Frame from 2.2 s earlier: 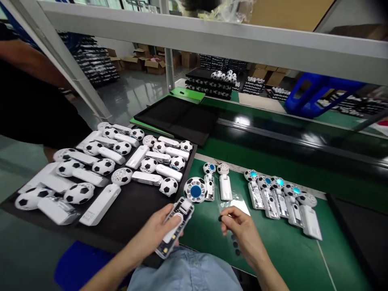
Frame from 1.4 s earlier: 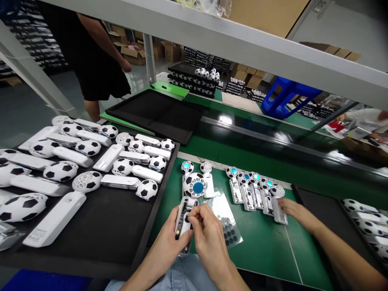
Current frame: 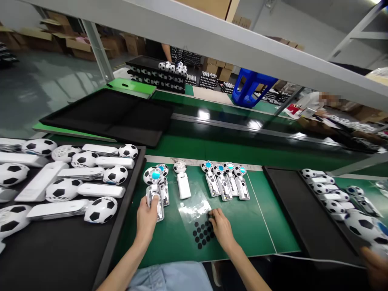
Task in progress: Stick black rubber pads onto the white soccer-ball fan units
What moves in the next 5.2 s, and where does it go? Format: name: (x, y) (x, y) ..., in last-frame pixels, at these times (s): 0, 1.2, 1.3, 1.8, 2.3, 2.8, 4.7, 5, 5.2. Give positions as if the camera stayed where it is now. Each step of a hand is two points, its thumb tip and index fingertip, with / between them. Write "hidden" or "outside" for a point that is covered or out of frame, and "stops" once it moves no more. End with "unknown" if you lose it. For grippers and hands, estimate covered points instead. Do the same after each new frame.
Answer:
white soccer-ball fan: (155, 192) (196, 181) stops
white soccer-ball fan: (76, 209) (77, 216) (79, 220) (142, 214) (146, 214) (144, 215) (259, 202) stops
white soccer-ball fan: (84, 190) (84, 190) (84, 190) (84, 190) (84, 190) (84, 190) (90, 224) (97, 232) (120, 226)
clear sheet of black rubber pads: (199, 224) (197, 226) (193, 230) (187, 231) (187, 231) (187, 231) (194, 228) (179, 242) (179, 242)
left hand: (158, 193)/(156, 194) (63, 224)/(71, 216) (77, 226)/(75, 223) (145, 227)/(145, 217) (146, 227)/(147, 214) (140, 220)/(146, 215) (89, 232)/(82, 211) (92, 236)/(105, 235) (108, 239)/(124, 223)
right hand: (213, 217)/(209, 216) (205, 211)/(207, 213) (196, 213)/(200, 216) (142, 220)/(138, 226) (144, 221)/(138, 228) (152, 227)/(133, 225) (198, 228)/(196, 229) (189, 216)/(192, 219) (163, 219)/(166, 222)

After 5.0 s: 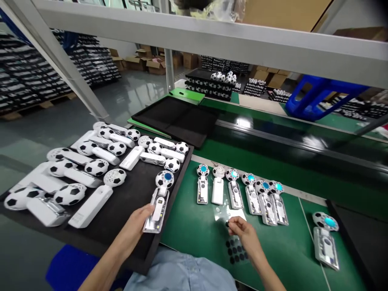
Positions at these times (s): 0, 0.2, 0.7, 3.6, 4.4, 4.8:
white soccer-ball fan: (159, 202) (174, 205) (190, 206) (333, 230) stops
white soccer-ball fan: (161, 161) (161, 161) (161, 161) (180, 189) (206, 211) (206, 212)
clear sheet of black rubber pads: (234, 236) (234, 236) (234, 236) (235, 233) (245, 234) (245, 234)
left hand: (159, 204)/(162, 207) (171, 210)/(178, 203) (191, 221)/(194, 208) (182, 195)/(176, 191) (210, 227)/(206, 207) (206, 227)/(207, 207)
right hand: (228, 220)/(230, 224) (211, 213)/(212, 216) (196, 213)/(190, 220) (250, 237)/(246, 233) (214, 218)/(212, 225) (212, 219)/(206, 224)

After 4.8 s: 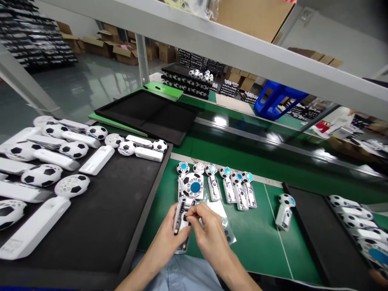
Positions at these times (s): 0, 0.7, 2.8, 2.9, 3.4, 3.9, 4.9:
white soccer-ball fan: (187, 210) (186, 211) (289, 206) stops
white soccer-ball fan: (140, 151) (140, 151) hidden (135, 175) (177, 197) (179, 197) (173, 195)
left hand: (187, 225)/(187, 205) (188, 215)/(189, 207) unknown
right hand: (192, 216)/(187, 222) (197, 222)/(183, 215) (224, 218)/(223, 223) (221, 212)/(219, 216) (184, 204)/(179, 208) (183, 204)/(178, 209) (181, 218)/(171, 200)

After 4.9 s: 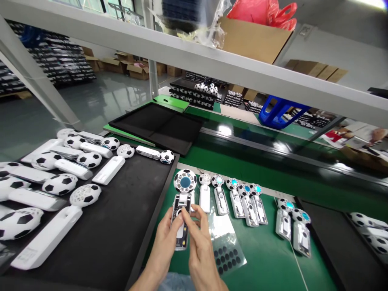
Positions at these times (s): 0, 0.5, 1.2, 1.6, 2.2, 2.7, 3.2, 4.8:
white soccer-ball fan: (183, 207) (224, 202) (307, 231) (307, 231) (307, 231) (307, 231) (307, 231) hidden
white soccer-ball fan: (156, 154) (156, 154) (155, 153) (167, 176) (197, 225) (198, 226) (200, 226) hidden
clear sheet of black rubber pads: (225, 244) (225, 244) (225, 244) (227, 237) (235, 242) stops
left hand: (185, 211)/(185, 205) (211, 203)/(208, 200) (161, 153)/(159, 148) (175, 177)/(178, 181) (206, 239)/(199, 218) (202, 241)/(201, 216) (204, 241)/(203, 215) (152, 173)/(143, 160)
right hand: (191, 232)/(181, 212) (228, 217)/(225, 202) (262, 225)/(257, 224) (232, 248)/(226, 244) (225, 236)/(222, 239) (205, 233)/(199, 238) (205, 235)/(200, 239) unknown

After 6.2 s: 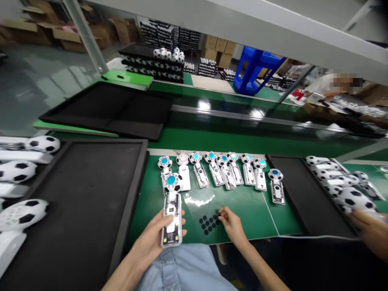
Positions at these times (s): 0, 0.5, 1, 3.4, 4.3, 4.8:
white soccer-ball fan: (172, 209) (171, 211) (172, 210) hidden (274, 194) (274, 194)
white soccer-ball fan: (12, 238) (12, 238) (12, 238) (20, 253) (167, 226) (172, 223)
left hand: (175, 214)/(177, 208) (173, 225)/(172, 199) (174, 225)/(174, 198) (32, 247)/(48, 233) (170, 234)/(177, 225) (176, 238)/(175, 218)
right hand: (220, 214)/(220, 216) (176, 217)/(172, 221) (175, 218)/(170, 223) (200, 207)/(201, 201) (217, 219)/(216, 220) (179, 228)/(176, 233)

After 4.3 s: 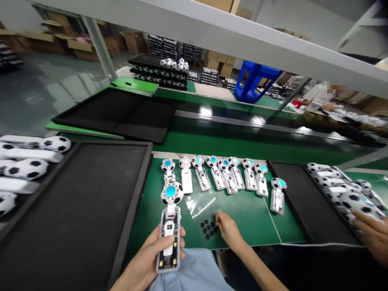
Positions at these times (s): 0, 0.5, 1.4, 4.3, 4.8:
white soccer-ball fan: (170, 226) (176, 223) (179, 221) (278, 182) (278, 182)
clear sheet of black rubber pads: (205, 217) (207, 217) (207, 217) (204, 206) hidden
left hand: (174, 233)/(179, 226) (179, 237)/(178, 219) (176, 230)/(178, 214) unknown
right hand: (218, 223)/(217, 224) (182, 227)/(180, 232) (182, 232)/(168, 228) (223, 205)/(222, 201) unknown

